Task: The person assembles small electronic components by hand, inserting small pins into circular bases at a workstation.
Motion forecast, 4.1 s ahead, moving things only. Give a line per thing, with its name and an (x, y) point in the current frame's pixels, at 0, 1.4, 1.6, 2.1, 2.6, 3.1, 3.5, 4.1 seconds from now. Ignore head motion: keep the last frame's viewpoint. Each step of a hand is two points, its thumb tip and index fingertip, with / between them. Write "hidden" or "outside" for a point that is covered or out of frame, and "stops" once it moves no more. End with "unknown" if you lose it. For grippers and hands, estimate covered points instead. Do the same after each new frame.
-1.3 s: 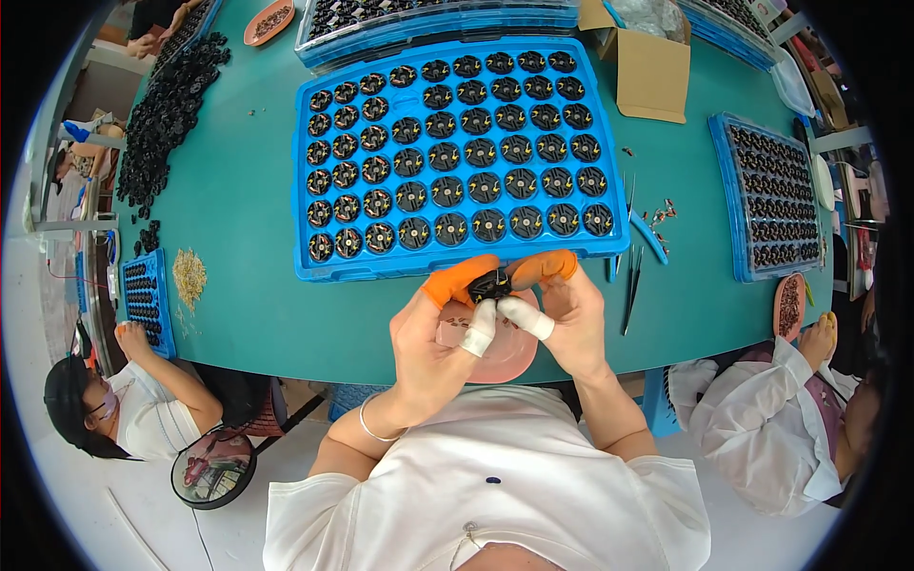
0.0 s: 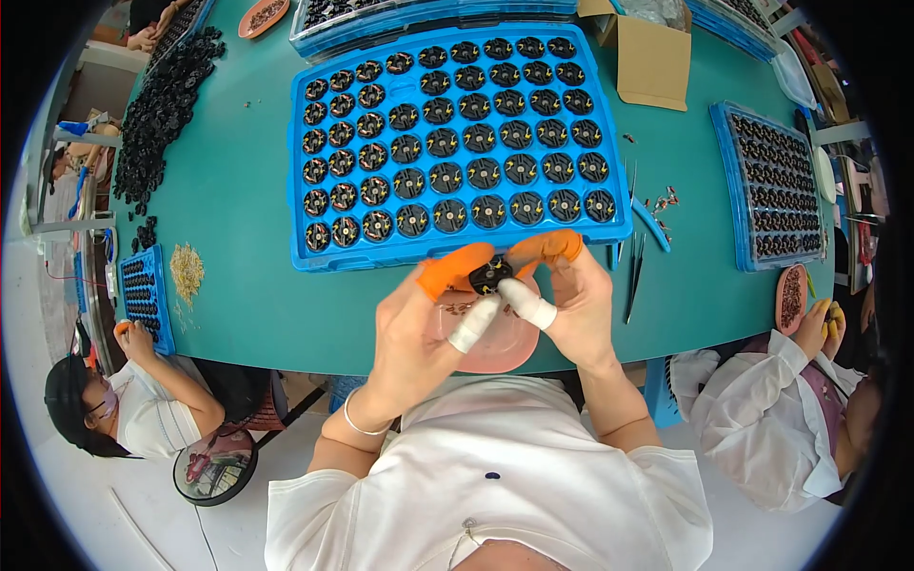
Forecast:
round black plastic base: (490, 276) (456, 302) (454, 301) (459, 304) (492, 267) (481, 278) (481, 276) (472, 271)
left hand: (479, 303)/(471, 252) (482, 307)/(485, 288) (481, 311)/(485, 289) (486, 303)/(485, 285) (488, 303)/(471, 241) (488, 308)/(472, 247) (485, 311)/(472, 251) (472, 291)/(458, 240)
right hand: (501, 294)/(515, 255) (504, 302)/(507, 273) (506, 304)/(507, 281) (501, 294)/(509, 271) (520, 283)/(526, 262) (505, 296)/(508, 274) (502, 296)/(507, 278) (498, 298)/(517, 273)

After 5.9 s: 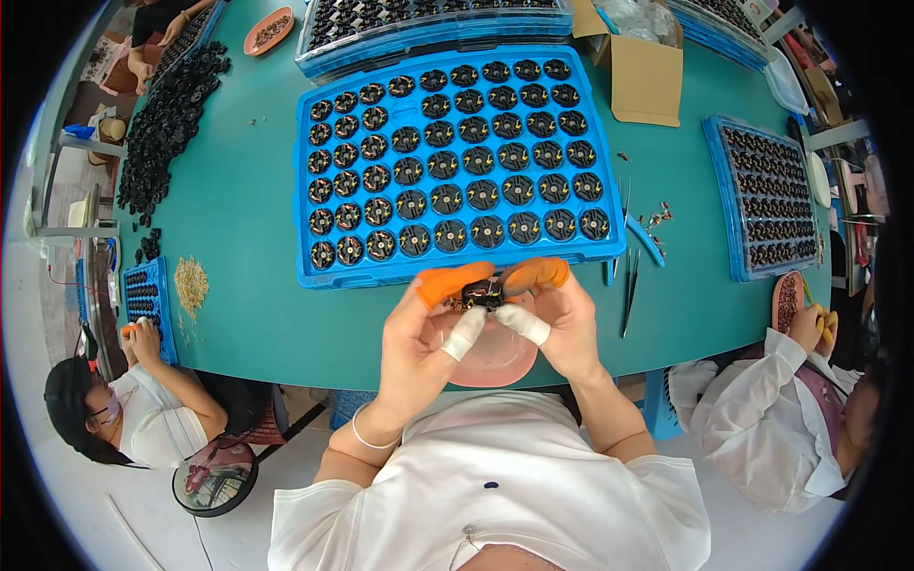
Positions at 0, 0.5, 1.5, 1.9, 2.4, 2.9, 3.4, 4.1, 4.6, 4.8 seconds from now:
round black plastic base: (483, 294) (483, 289) (477, 287) (477, 286) (478, 284) (483, 273) (388, 106) (407, 105) stops
left hand: (482, 314)/(477, 265) (482, 310)/(476, 267) (471, 311)/(466, 268) (475, 310)/(464, 262) (475, 312)/(460, 257) (475, 295)/(472, 249) (395, 117)/(392, 90) (398, 115)/(400, 94) (402, 138)/(390, 126) (407, 140)/(392, 125)
right hand: (500, 318)/(513, 285) (499, 313)/(508, 277) (498, 300)/(508, 258) (523, 284)/(513, 254) (520, 291)/(512, 261) (498, 285)/(513, 247) (503, 318)/(506, 285) (510, 319)/(506, 298) (518, 334)/(509, 314) (525, 334)/(511, 317)

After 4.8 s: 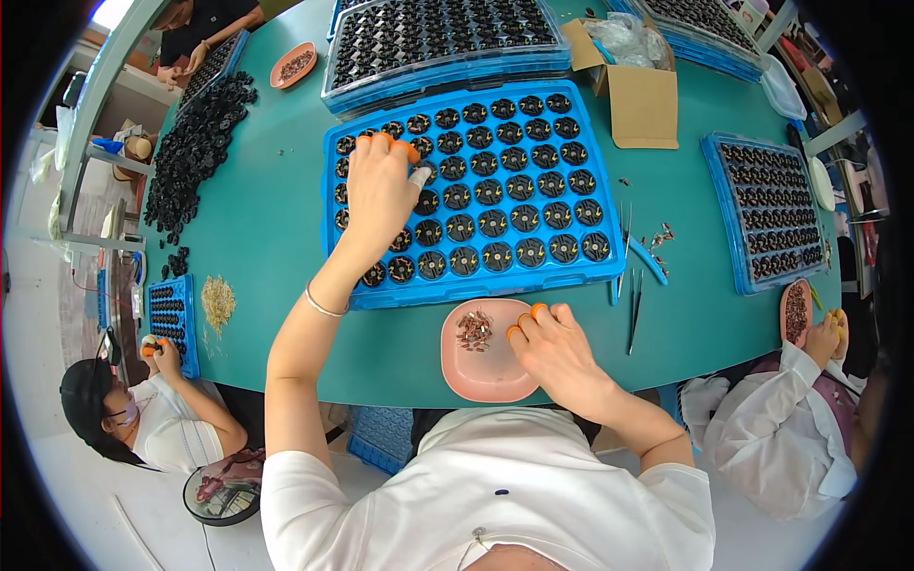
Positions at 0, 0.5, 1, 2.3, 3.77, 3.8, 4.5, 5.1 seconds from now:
round black plastic base: (426, 173) (466, 323) (468, 332) (473, 337) (489, 301) (489, 301) (493, 301) (497, 303)
left hand: (423, 173)/(410, 159) (454, 320)/(471, 312) (492, 331)/(490, 318) (500, 331)/(492, 320) (490, 324)/(482, 282) stops
right hand: (535, 352)/(521, 336) (522, 329)/(525, 311) (515, 324)/(520, 310) (509, 325)/(516, 307) (514, 331)/(522, 309) (514, 331)/(522, 309) (521, 326)/(527, 310) (514, 332)/(526, 303)

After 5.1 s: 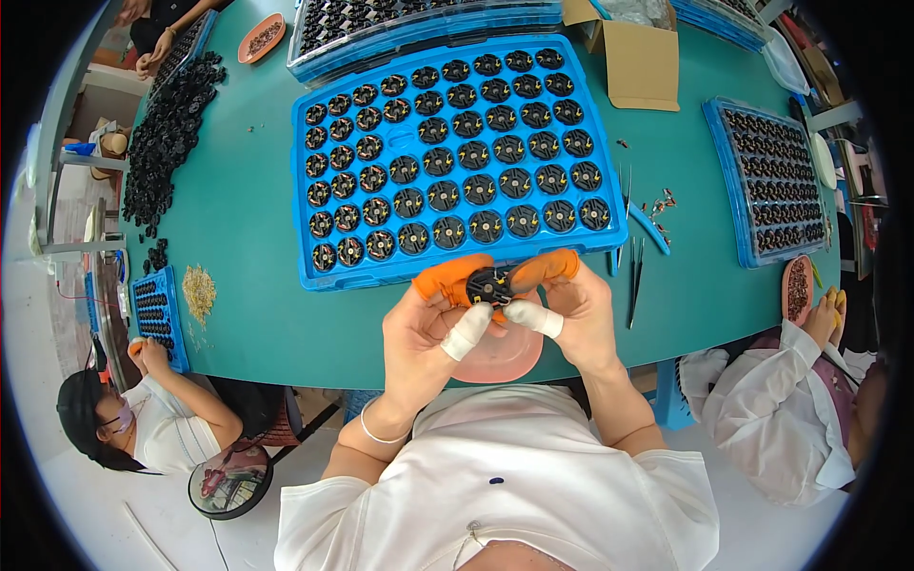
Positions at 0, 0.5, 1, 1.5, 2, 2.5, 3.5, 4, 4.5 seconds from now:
round black plastic base: (490, 287) (491, 290) (490, 285) (494, 282) (492, 286) (494, 284) (400, 225) (439, 312) (456, 331)
left hand: (488, 309)/(477, 258) (490, 312)/(481, 272) (493, 307)/(481, 270) (491, 311)/(483, 258) (490, 315)/(479, 266) (486, 306)/(483, 256) (420, 241)/(404, 190) (428, 320)/(432, 274) (439, 330)/(449, 298)
right hand: (509, 313)/(521, 281) (507, 316)/(520, 284) (506, 312)/(520, 278) (508, 305)/(524, 274) (512, 309)/(524, 275) (511, 297)/(525, 258) (486, 337)/(474, 319) (492, 322)/(489, 307) (509, 315)/(507, 294)

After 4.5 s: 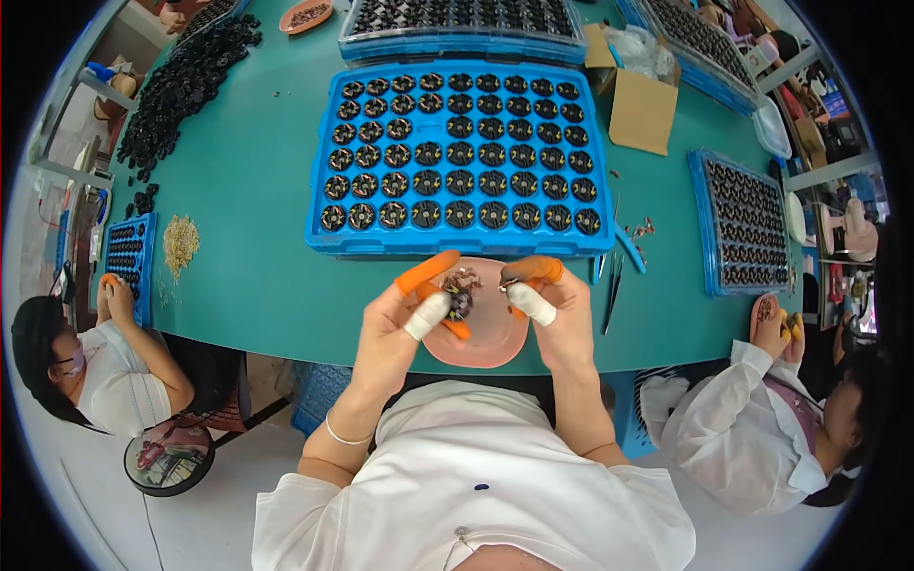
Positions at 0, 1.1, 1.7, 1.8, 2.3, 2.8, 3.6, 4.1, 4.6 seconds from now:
round black plastic base: (456, 301) (457, 270) (449, 258) (448, 254) (476, 226) (483, 235) (469, 235) (466, 230) (467, 226)
small copper pin: (504, 284) hidden (486, 242) (483, 236) (492, 235) (500, 229) (491, 239) (486, 244) (482, 241)
left hand: (441, 296)/(453, 270) (467, 267)/(472, 256) (468, 255)/(468, 240) (474, 249)/(471, 230) (475, 255)/(460, 201) (478, 270)/(466, 213) (472, 262)/(464, 213) (468, 244)/(460, 209) (470, 243)/(461, 206)
right hand: (507, 292)/(507, 273) (489, 269)/(488, 245) (483, 260)/(490, 238) (483, 254)/(491, 232) (500, 244)/(508, 223) (503, 240)/(512, 222) (483, 257)/(490, 239) (492, 257)/(506, 236) (492, 249)/(504, 233)

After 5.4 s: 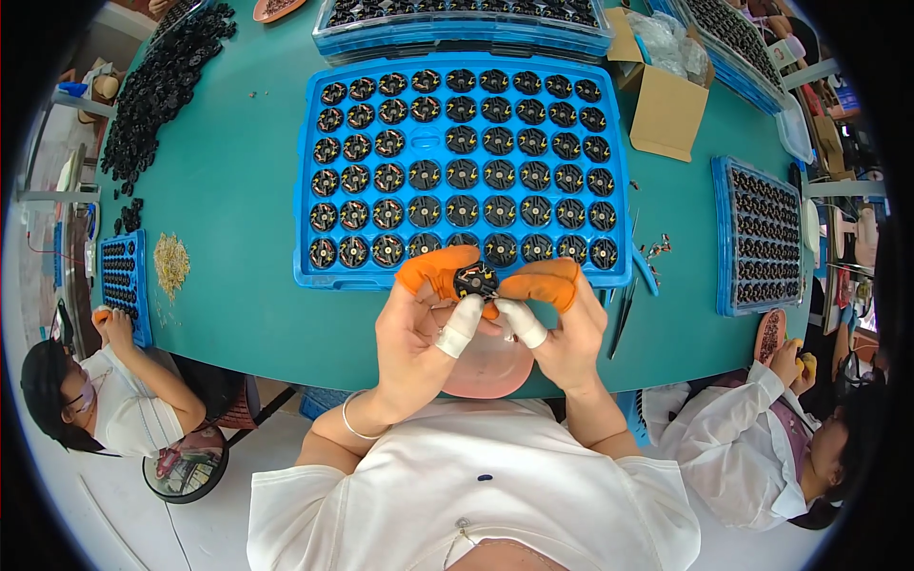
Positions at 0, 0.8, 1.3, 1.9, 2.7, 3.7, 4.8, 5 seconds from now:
round black plastic base: (476, 281) (480, 279) (483, 276) (483, 280) (486, 277) (486, 269) (424, 140) (426, 140)
left hand: (475, 303)/(465, 251) (479, 304)/(476, 256) (480, 302)/(475, 254) (474, 306)/(468, 255) (480, 304)/(473, 247) (483, 301)/(473, 240) (409, 151)/(421, 130) (410, 157)/(411, 141)
right hand: (500, 303)/(514, 287) (494, 307)/(511, 269) (493, 302)/(510, 260) (490, 304)/(511, 261) (507, 296)/(516, 258) (497, 294)/(515, 257) (521, 331)/(525, 311) (529, 332)/(533, 313)

